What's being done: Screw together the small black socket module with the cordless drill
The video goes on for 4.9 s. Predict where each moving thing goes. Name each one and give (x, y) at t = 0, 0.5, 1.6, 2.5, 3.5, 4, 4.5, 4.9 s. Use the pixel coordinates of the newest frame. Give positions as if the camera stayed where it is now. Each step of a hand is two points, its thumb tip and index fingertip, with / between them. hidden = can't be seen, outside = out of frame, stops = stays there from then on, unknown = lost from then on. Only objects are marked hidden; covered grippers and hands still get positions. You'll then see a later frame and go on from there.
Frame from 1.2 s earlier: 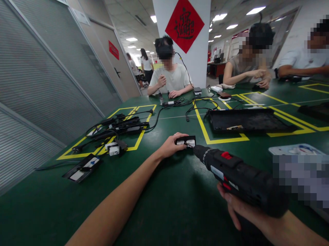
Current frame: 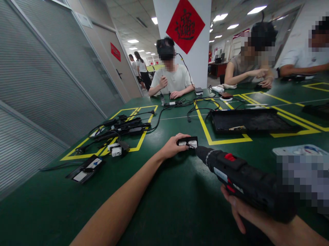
right hand: (225, 197)/(223, 196) (225, 196)/(222, 196) (225, 196)/(221, 191) (223, 197)/(224, 197) (223, 194)/(218, 198) (220, 194)/(219, 192) (222, 195)/(217, 189) (219, 195)/(214, 195)

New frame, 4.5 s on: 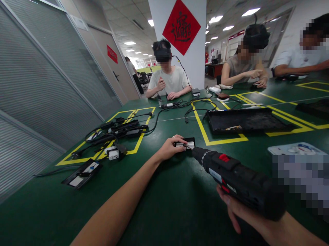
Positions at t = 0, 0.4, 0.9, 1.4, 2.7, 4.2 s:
right hand: (219, 196)/(214, 190) (216, 195)/(211, 195) (216, 196)/(213, 197) (220, 197)/(215, 199) (218, 195)/(214, 189) (219, 194)/(216, 191)

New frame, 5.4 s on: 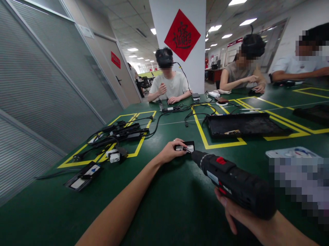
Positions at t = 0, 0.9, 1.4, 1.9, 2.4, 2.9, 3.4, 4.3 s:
right hand: (215, 197)/(211, 196) (215, 196)/(212, 200) (218, 196)/(218, 195) (219, 198)/(219, 201) (217, 200)/(219, 204) (219, 197)/(219, 198) (218, 197)/(217, 196) (218, 197)/(217, 195)

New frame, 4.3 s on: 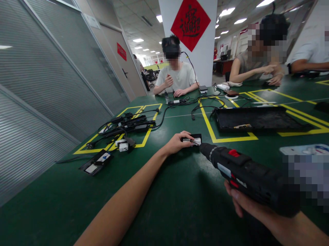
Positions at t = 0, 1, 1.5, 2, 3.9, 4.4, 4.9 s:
right hand: (227, 189)/(225, 188) (226, 187)/(226, 190) (223, 188)/(226, 190) (226, 188)/(226, 189) (223, 189)/(217, 183) (223, 191)/(222, 189) unknown

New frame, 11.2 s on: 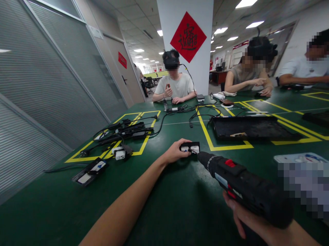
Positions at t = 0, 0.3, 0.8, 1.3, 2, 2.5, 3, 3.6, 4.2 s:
right hand: (226, 202)/(223, 201) (221, 201)/(221, 202) (223, 200)/(221, 201) (221, 200)/(217, 201) (221, 200)/(220, 201) (221, 200)/(222, 199) (221, 200)/(220, 202) (219, 201)/(215, 195) (219, 199)/(216, 199)

